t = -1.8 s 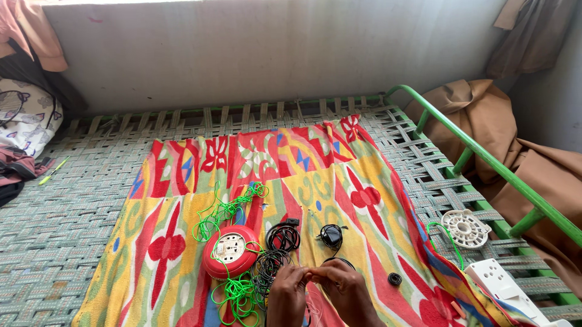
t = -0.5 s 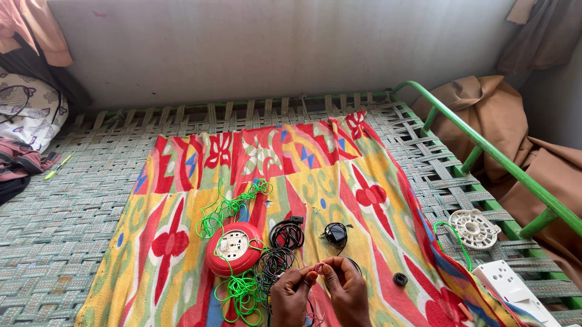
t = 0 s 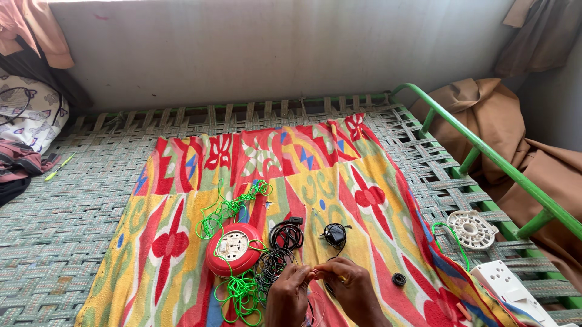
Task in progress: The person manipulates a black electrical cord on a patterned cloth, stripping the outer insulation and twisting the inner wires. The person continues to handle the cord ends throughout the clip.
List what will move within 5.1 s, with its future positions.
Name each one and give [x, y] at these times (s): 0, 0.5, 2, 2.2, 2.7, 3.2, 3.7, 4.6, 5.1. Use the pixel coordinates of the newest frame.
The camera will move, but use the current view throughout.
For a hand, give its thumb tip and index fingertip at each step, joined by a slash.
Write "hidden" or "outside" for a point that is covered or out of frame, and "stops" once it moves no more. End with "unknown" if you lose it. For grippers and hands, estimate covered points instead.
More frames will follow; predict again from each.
left hand: [308, 276]/[309, 266] [308, 273]/[307, 267] [324, 278]/[320, 272] [315, 278]/[313, 273] [321, 276]/[321, 268] [315, 279]/[315, 272] [320, 276]/[319, 268] [319, 275]/[318, 268] [313, 275]/[313, 274]
right hand: [321, 275]/[318, 270] [316, 278]/[312, 273] [332, 273]/[331, 272] [326, 285]/[321, 276] [331, 270]/[329, 268] [321, 283]/[318, 275] [332, 275]/[330, 270] [329, 274]/[324, 270] [319, 282]/[319, 276]

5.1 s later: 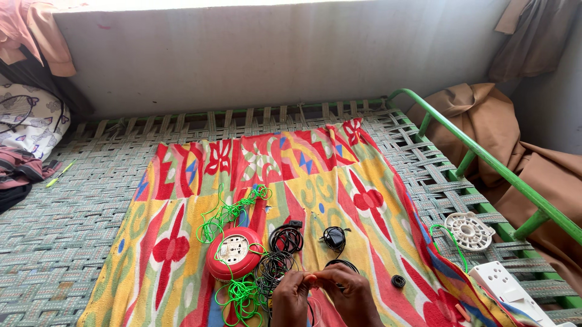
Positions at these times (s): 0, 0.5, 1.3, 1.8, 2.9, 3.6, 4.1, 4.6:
thin red wire coil: [312, 279] [314, 277] [319, 273] [311, 281] [320, 276] [315, 278] [329, 269] [314, 276]
right hand: [318, 282]/[317, 276] [322, 278]/[319, 276] [326, 274]/[322, 272] [315, 281]/[314, 275] [325, 276]/[324, 272] [318, 281]/[318, 274] [333, 270]/[330, 265] [319, 285]/[315, 274]

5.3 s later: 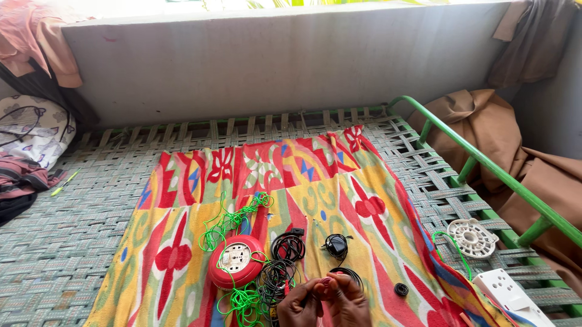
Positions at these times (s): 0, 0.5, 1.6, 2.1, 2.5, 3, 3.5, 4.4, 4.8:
thin red wire coil: [326, 283] [318, 285] [323, 283] [313, 286] [322, 279] [324, 276] [313, 283] [313, 282] [319, 276]
left hand: [320, 288]/[322, 282] [315, 288]/[315, 278] [321, 289]/[320, 280] [311, 290]/[309, 283] [308, 288]/[310, 276] [319, 290]/[317, 275] [310, 286]/[310, 278] [307, 284]/[307, 274] [313, 284]/[312, 271]
right hand: [334, 283]/[333, 276] [326, 289]/[323, 280] [326, 282]/[324, 277] [316, 293]/[314, 277] [325, 281]/[323, 275] [328, 282]/[328, 275] [316, 298]/[313, 280] [318, 286]/[317, 274] [324, 276]/[322, 271]

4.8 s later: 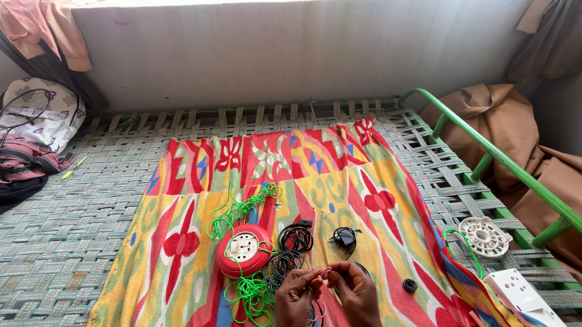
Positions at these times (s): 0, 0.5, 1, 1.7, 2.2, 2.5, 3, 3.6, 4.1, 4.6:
thin red wire coil: [326, 273] [319, 279] [328, 269] [316, 279] [324, 276] [323, 276] [318, 282] [323, 273] [319, 279] [324, 273]
right hand: [331, 273]/[329, 268] [323, 286]/[320, 273] [334, 270]/[331, 268] [322, 300]/[317, 275] [334, 278]/[330, 272] [332, 281]/[329, 275] [324, 289]/[320, 277] [332, 277]/[329, 272] [325, 288]/[322, 274] [332, 273]/[326, 270]

